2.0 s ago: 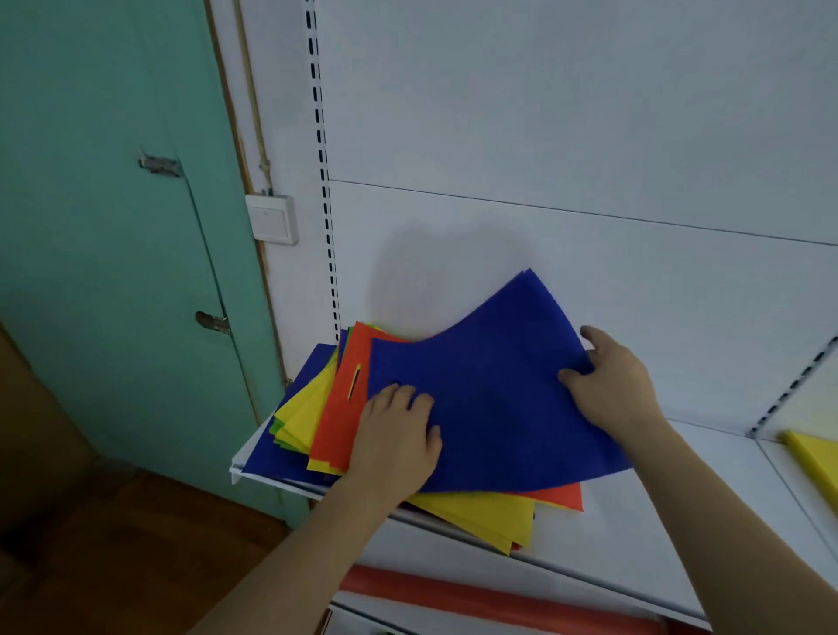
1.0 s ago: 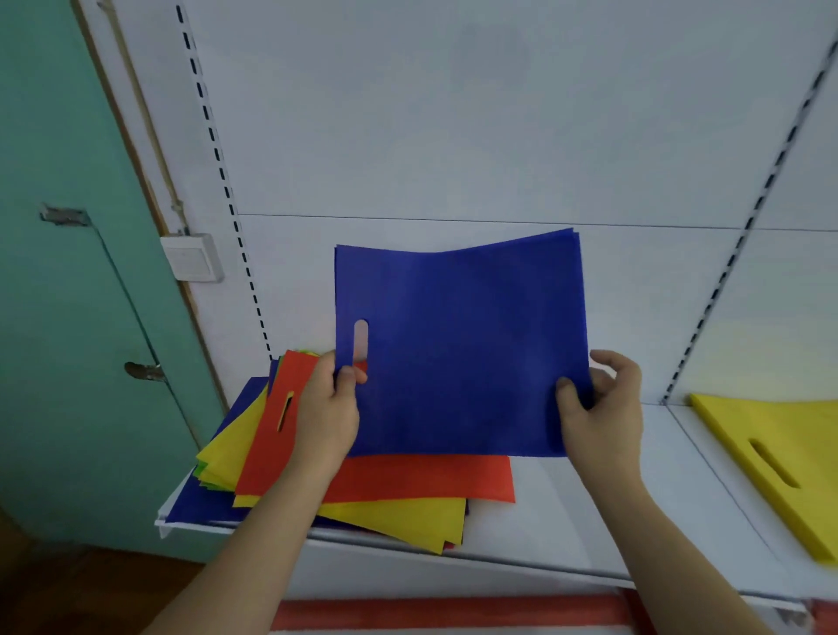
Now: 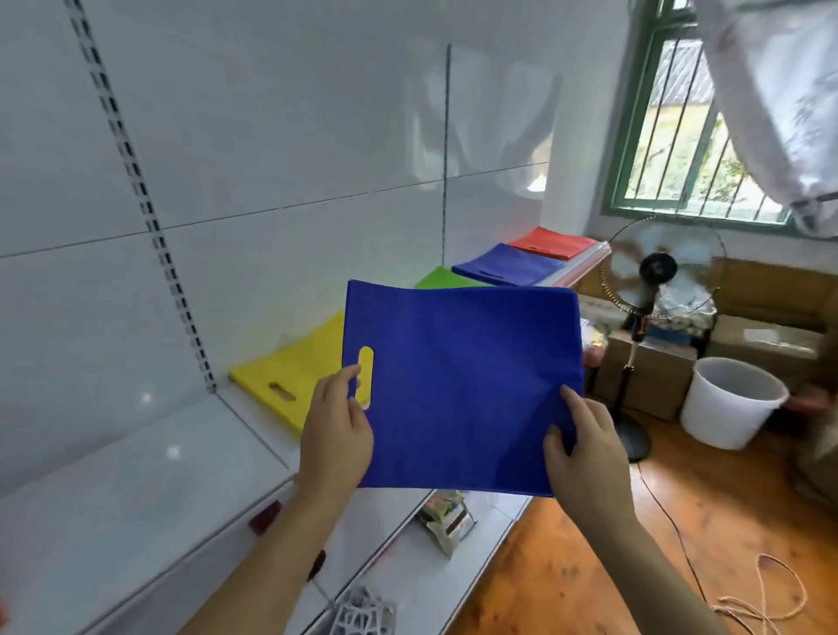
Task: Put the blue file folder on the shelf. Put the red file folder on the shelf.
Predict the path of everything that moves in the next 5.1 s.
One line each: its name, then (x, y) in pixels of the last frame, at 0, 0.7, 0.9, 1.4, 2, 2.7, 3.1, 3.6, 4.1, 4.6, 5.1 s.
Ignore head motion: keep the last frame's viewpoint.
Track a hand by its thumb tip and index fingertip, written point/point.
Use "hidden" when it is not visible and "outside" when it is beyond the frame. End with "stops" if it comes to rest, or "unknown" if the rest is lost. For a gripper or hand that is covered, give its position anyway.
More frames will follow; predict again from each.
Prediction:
blue file folder: (465, 386) (576, 304) (579, 286) (558, 271) (501, 276) (490, 287) (485, 278) stops
left hand: (346, 402)/(355, 369) (508, 303)/(503, 285) (519, 285)/(515, 269) (521, 270)/(515, 259) (487, 278)/(473, 273) (499, 278)/(474, 282) (497, 271)/(475, 271) (481, 308)/(450, 314) (433, 414)/(388, 444) (221, 585)/outside outside
right hand: (554, 431)/(564, 394) (649, 324)/(654, 296) (646, 300)/(651, 275) (617, 267)/(613, 249) (549, 254)/(538, 248) (525, 269)/(519, 264) (518, 263)/(507, 254) (493, 297)/(465, 287) (430, 393)/(385, 377) (227, 513)/(162, 485) outside

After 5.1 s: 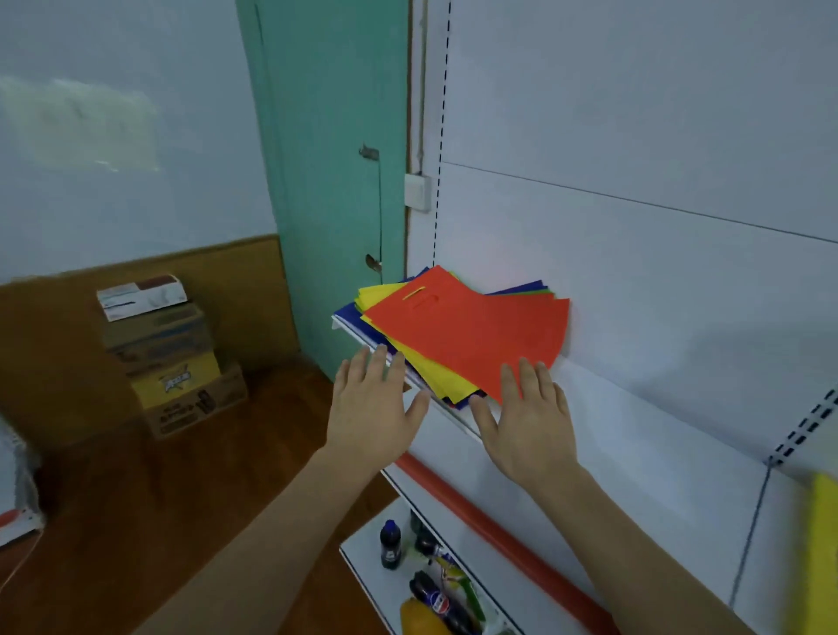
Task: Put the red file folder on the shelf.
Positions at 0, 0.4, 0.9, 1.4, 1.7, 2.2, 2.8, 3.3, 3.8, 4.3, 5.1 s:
red file folder: (469, 330) (469, 330) (461, 319) (466, 339) (455, 330) (469, 335) (483, 300) (513, 282) (523, 311) (769, 556) hidden
left hand: (426, 388)/(399, 351) (421, 340)/(406, 316) (444, 335)/(442, 315) (441, 353)/(453, 336) (429, 337)/(419, 309) (430, 357)/(453, 322) (441, 314)/(436, 282) (456, 280)/(464, 274) (483, 290)/(482, 309) (653, 417)/(684, 412) unknown
right hand: (477, 401)/(510, 371) (471, 356)/(504, 342) (463, 346)/(488, 328) (506, 370)/(548, 395) (519, 372)/(529, 376) (523, 373)/(530, 381) (564, 338)/(564, 346) (571, 368)/(578, 367) (618, 413)/(619, 402) outside unknown

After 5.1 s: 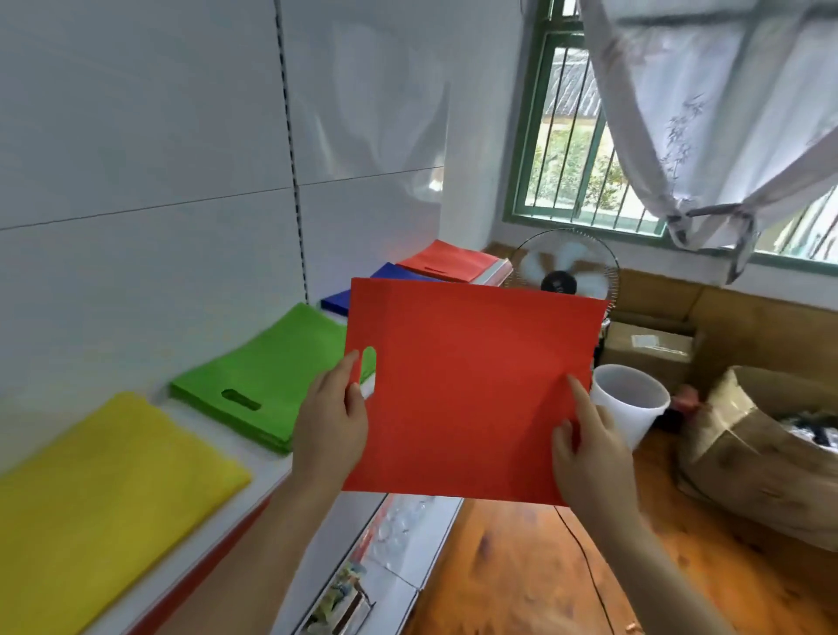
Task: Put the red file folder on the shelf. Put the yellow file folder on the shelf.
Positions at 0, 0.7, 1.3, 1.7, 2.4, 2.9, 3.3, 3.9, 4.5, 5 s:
red file folder: (471, 389) (563, 293) (506, 245) (466, 246) (464, 251) (474, 244) (474, 244) hidden hidden hidden
left hand: (351, 386)/(354, 352) (491, 289)/(494, 271) (453, 257)/(450, 246) (424, 266)/(416, 261) (438, 274)/(423, 284) (436, 262)/(418, 263) (429, 276)/(400, 276) (384, 408)/(341, 443) outside unknown
right hand: (568, 430)/(575, 381) (620, 324)/(627, 296) (547, 255)/(543, 245) (490, 246)/(483, 241) (464, 263)/(462, 263) (458, 256)/(452, 249) (443, 269)/(422, 257) (384, 380)/(336, 371) outside unknown

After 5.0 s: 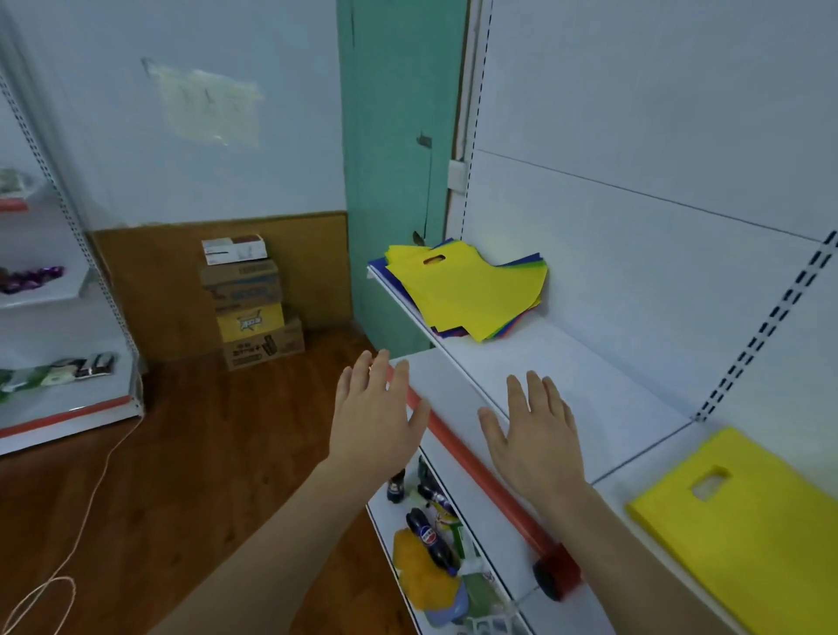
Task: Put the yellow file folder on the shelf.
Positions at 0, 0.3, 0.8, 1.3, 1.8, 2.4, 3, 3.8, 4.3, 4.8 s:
yellow file folder: (465, 288) (465, 288) (462, 289) (478, 303) (475, 310) (487, 319) (530, 324) (577, 317) (650, 406) outside
left hand: (426, 395)/(405, 362) (412, 335)/(400, 310) (434, 292)/(430, 276) (437, 295)/(439, 293) (433, 297)/(442, 290) (434, 295)/(446, 287) (453, 267)/(453, 244) (450, 237)/(466, 250) (491, 264)/(486, 277) (578, 365)/(565, 380)
right hand: (488, 412)/(517, 381) (461, 350)/(491, 334) (472, 310)/(494, 313) (472, 314)/(505, 322) (463, 313)/(493, 308) (483, 275)/(498, 298) (519, 280)/(515, 276) (521, 301)/(522, 309) (541, 366)/(551, 352) outside

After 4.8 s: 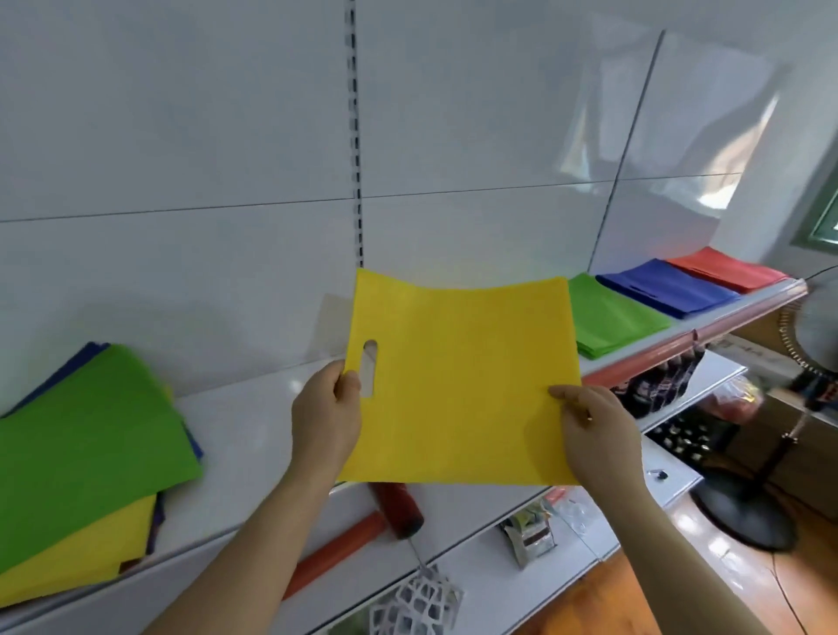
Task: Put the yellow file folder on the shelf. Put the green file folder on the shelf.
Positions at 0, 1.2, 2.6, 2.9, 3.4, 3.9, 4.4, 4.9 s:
yellow file folder: (461, 382) (442, 378) (444, 344) stops
green file folder: (85, 452) (85, 452) (85, 452) (85, 452) (35, 473) (69, 473) (94, 462) (143, 452)
left hand: (347, 376)/(351, 396) (428, 374)/(409, 374) (265, 509)/(202, 505) (121, 586)/(51, 587) outside outside outside outside
right hand: (574, 412)/(551, 394) (533, 348)/(526, 339) (360, 448)/(351, 411) (251, 511)/(257, 462) (74, 492)/(109, 443) (91, 482)/(140, 440) (105, 490)/(155, 445) (172, 451)/(213, 416)

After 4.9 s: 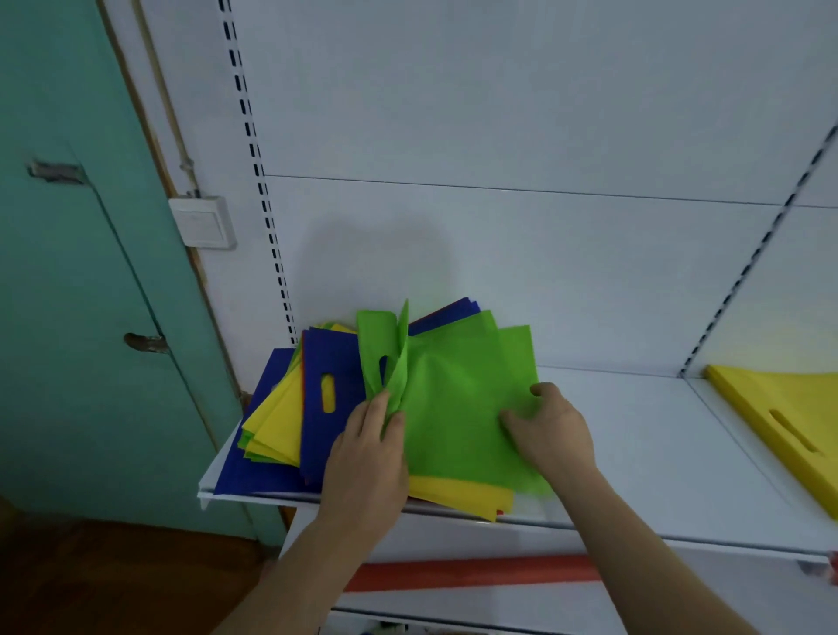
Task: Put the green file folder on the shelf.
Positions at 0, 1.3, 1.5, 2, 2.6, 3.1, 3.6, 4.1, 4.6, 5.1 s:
green file folder: (461, 399) (481, 327) (469, 329) (536, 364) outside outside outside outside outside outside
left hand: (399, 450)/(401, 412) (368, 339)/(344, 314) (372, 343)/(379, 322) (410, 343)/(423, 357) (717, 423)/(725, 418) outside outside outside outside outside
right hand: (508, 417)/(536, 396) (579, 367)/(587, 364) (573, 386)/(566, 375) (687, 427)/(682, 418) outside outside outside outside outside outside

